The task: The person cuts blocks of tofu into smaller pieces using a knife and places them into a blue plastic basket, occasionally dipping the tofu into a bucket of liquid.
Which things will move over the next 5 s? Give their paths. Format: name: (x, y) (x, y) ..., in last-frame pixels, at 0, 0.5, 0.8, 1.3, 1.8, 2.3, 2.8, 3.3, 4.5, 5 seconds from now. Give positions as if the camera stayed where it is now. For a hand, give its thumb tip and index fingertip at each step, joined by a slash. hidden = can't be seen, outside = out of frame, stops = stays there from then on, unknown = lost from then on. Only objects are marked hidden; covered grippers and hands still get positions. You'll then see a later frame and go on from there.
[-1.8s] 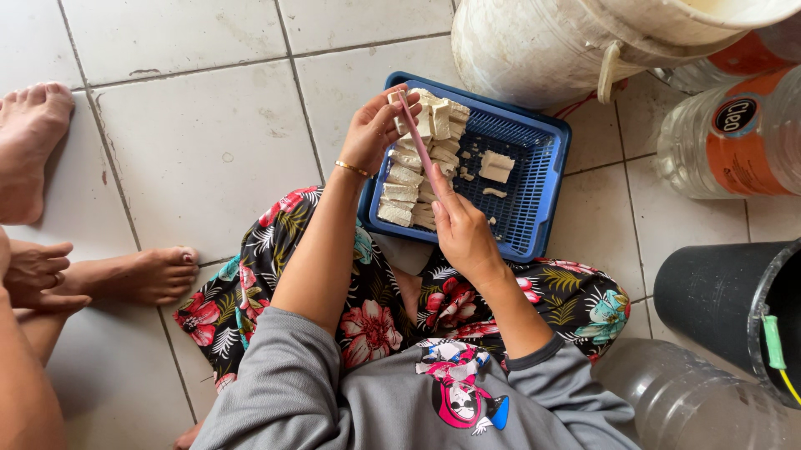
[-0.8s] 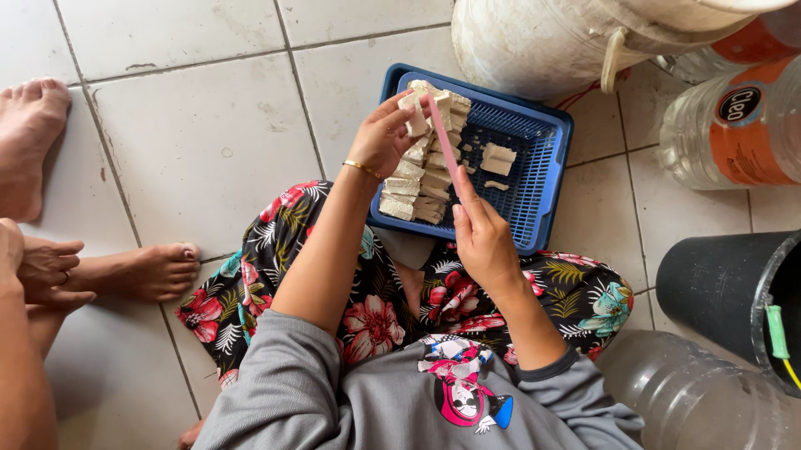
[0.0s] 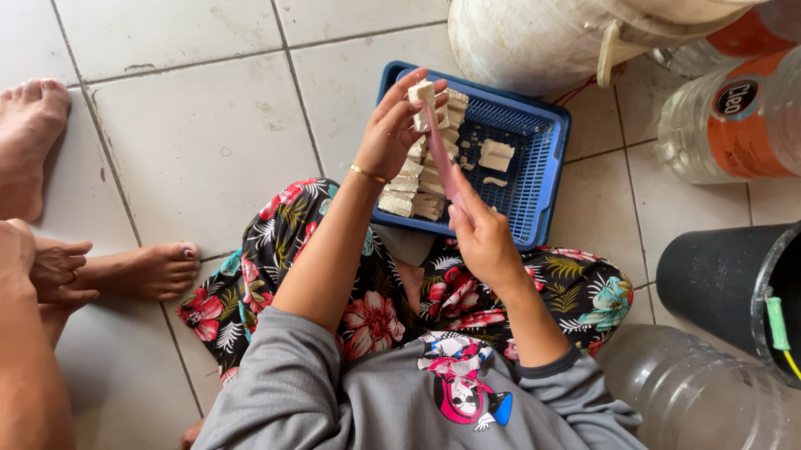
pink knife: (442, 160) (558, 178) (558, 187) (548, 184) (496, 168) (440, 165) (431, 163) (423, 165) (526, 176) (530, 195)
white tofu piece: (423, 106) (425, 154) (425, 177) (427, 210) stops
white tofu piece: hidden (405, 108) (405, 108) (398, 106) (414, 109) (411, 120) (408, 122) (402, 123) (442, 161) hidden
left hand: (412, 106)/(423, 74) (440, 209)/(455, 197) (426, 213)/(435, 208) (395, 103)/(394, 93) (417, 104)/(418, 91) (408, 116)/(417, 98) (406, 118)/(415, 99) (397, 110)/(412, 97) (443, 136)/(458, 131) (425, 204)/(460, 192)
right hand: (452, 210)/(458, 167) (543, 231)/(566, 199) (542, 236)/(565, 206) (533, 234)/(554, 204) (495, 221)/(512, 187) (450, 220)/(453, 178) (443, 220)/(443, 178) (440, 222)/(438, 179) (522, 237)/(540, 200) (526, 246)/(541, 213)

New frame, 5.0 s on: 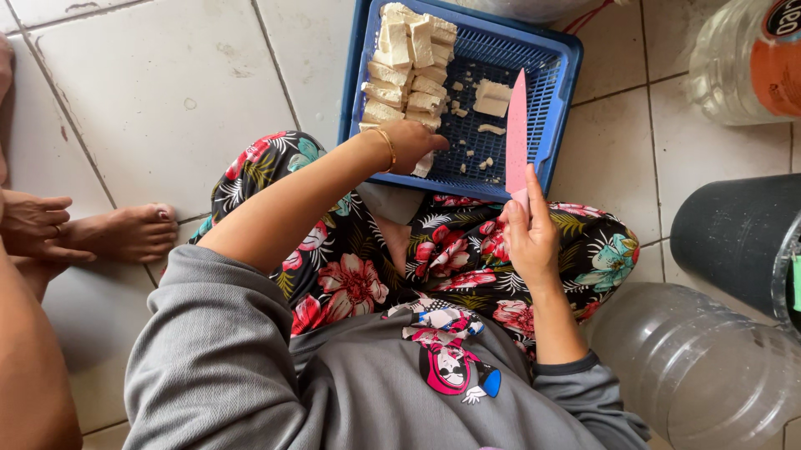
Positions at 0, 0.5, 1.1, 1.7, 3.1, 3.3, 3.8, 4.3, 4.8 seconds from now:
pink knife: (517, 148) (510, 149) (499, 148) (491, 146) (387, 103) (384, 104) (467, 87) (531, 122) (523, 125)
white tofu piece: (398, 44) (398, 44) (397, 41) (396, 38) (359, 52) (354, 54) (376, 71) hidden hidden
left hand: (406, 159)/(445, 145) (407, 137)/(431, 132) (401, 39)/(386, 8) (394, 31)/(382, 3) (368, 50)/(382, 24) (367, 46)/(383, 22) (378, 60)/(395, 29) (408, 156)/(446, 136) (405, 139)/(406, 136)
right hand: (511, 205)/(530, 168) (504, 207)/(524, 169) (496, 204)/(513, 168) (490, 202)/(506, 165) (408, 171)/(405, 122) (405, 170)/(400, 121) (462, 171)/(484, 123) (519, 191)/(543, 151) (514, 189)/(536, 150)

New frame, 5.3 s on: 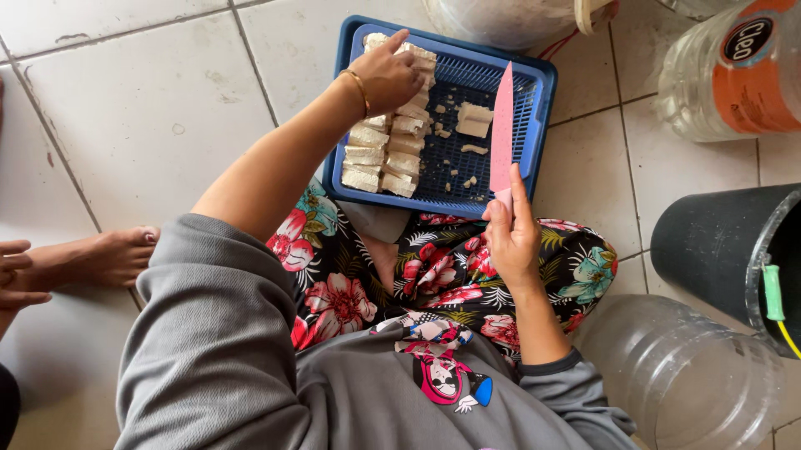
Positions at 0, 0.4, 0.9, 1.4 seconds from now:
pink knife: (502, 143) (455, 136) (411, 134) (403, 128)
left hand: (411, 91)/(413, 82) (392, 75)/(391, 52) (389, 78)/(395, 60) (387, 80)/(394, 61)
right hand: (494, 205)/(515, 168) (457, 198)/(472, 159) (422, 193)/(424, 149) (419, 191)/(417, 146)

